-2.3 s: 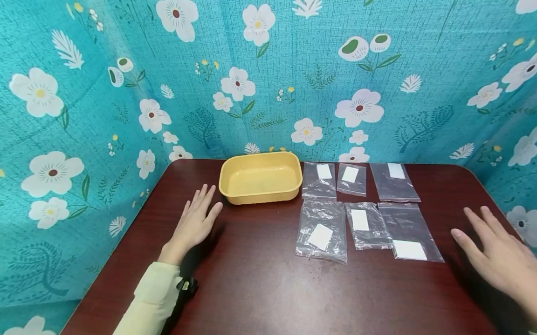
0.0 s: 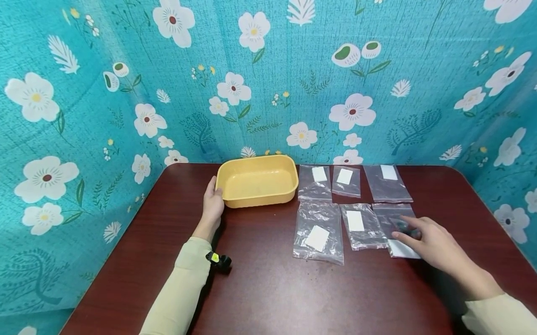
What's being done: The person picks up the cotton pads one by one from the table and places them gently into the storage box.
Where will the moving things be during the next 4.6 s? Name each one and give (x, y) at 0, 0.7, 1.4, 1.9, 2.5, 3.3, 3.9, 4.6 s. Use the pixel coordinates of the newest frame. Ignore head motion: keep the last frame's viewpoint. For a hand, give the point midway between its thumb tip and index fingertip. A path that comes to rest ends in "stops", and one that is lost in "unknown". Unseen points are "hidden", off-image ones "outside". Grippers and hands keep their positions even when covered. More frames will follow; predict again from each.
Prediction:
clear zip bag with cotton pad: (398, 230) (397, 228) (398, 229) (399, 230) (407, 227) (405, 214) (378, 205) (325, 187)
right hand: (402, 229) (402, 240) (403, 243) (406, 239) (417, 230) (418, 217) (387, 205) (334, 187)

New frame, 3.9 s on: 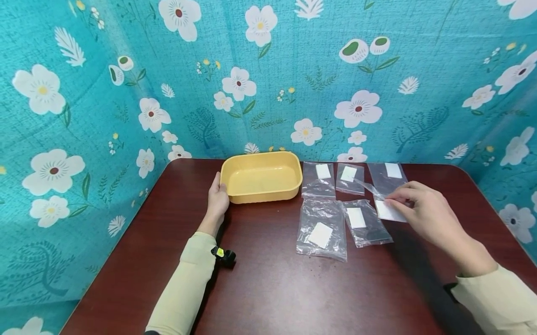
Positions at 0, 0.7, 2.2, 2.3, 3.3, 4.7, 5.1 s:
clear zip bag with cotton pad: (383, 203) (330, 185) (265, 176) (265, 177) (257, 181) (265, 182) (265, 182)
right hand: (393, 204) (339, 185) (270, 171) (270, 172) (267, 181) (317, 202) (353, 218)

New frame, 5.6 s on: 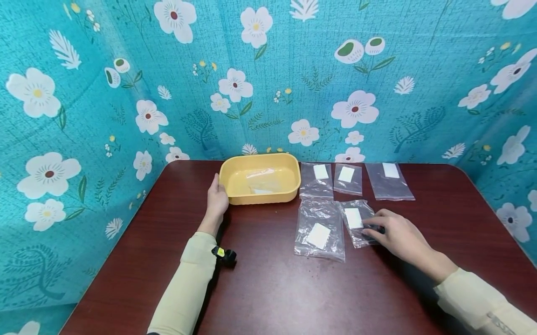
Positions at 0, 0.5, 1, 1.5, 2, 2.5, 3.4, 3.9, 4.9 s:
small crinkled zip bag with cotton pad: (360, 223) (363, 224) (361, 223) (360, 222) (360, 221) (364, 219) (365, 212) (368, 204) (342, 191)
right hand: (368, 228) (371, 230) (371, 232) (370, 231) (371, 230) (374, 229) (377, 220) (381, 212) (355, 196)

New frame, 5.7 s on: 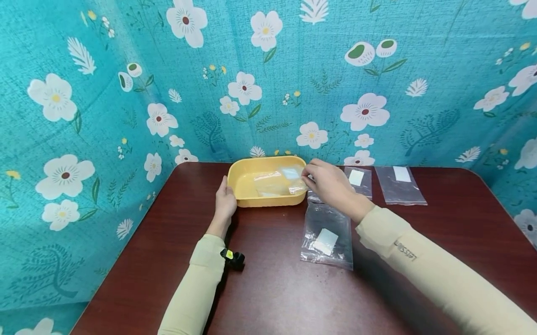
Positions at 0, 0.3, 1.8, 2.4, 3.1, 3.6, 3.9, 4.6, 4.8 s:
small crinkled zip bag with cotton pad: (294, 179) (286, 178) (277, 183) stops
right hand: (308, 178) (299, 177) (290, 180) (290, 186) (291, 189) (303, 201) (323, 223) (341, 246) (342, 246)

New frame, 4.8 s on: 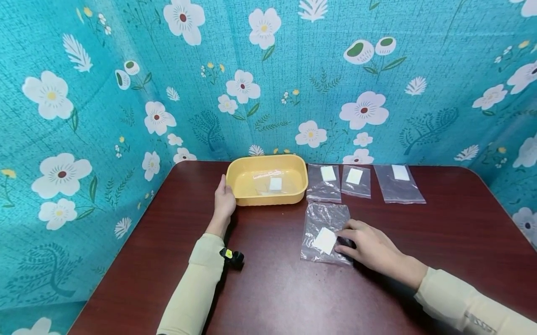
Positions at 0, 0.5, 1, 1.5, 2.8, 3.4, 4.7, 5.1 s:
large crinkled zip bag with cotton pad: (326, 234) (326, 234) (326, 233) (327, 232) (328, 220) (332, 206) (310, 188) (301, 181)
right hand: (340, 245) (342, 244) (343, 245) (344, 244) (346, 232) (350, 220) (325, 199) (316, 191)

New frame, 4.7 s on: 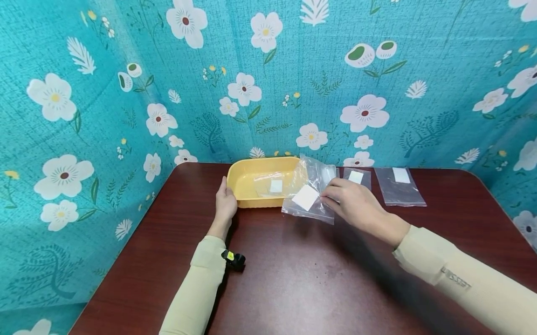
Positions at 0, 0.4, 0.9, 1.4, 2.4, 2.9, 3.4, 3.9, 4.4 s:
large crinkled zip bag with cotton pad: (310, 190) (302, 184) (289, 180) (278, 175) (273, 175) (272, 179) stops
right hand: (326, 201) (317, 193) (304, 187) (293, 181) (288, 181) (287, 183) stops

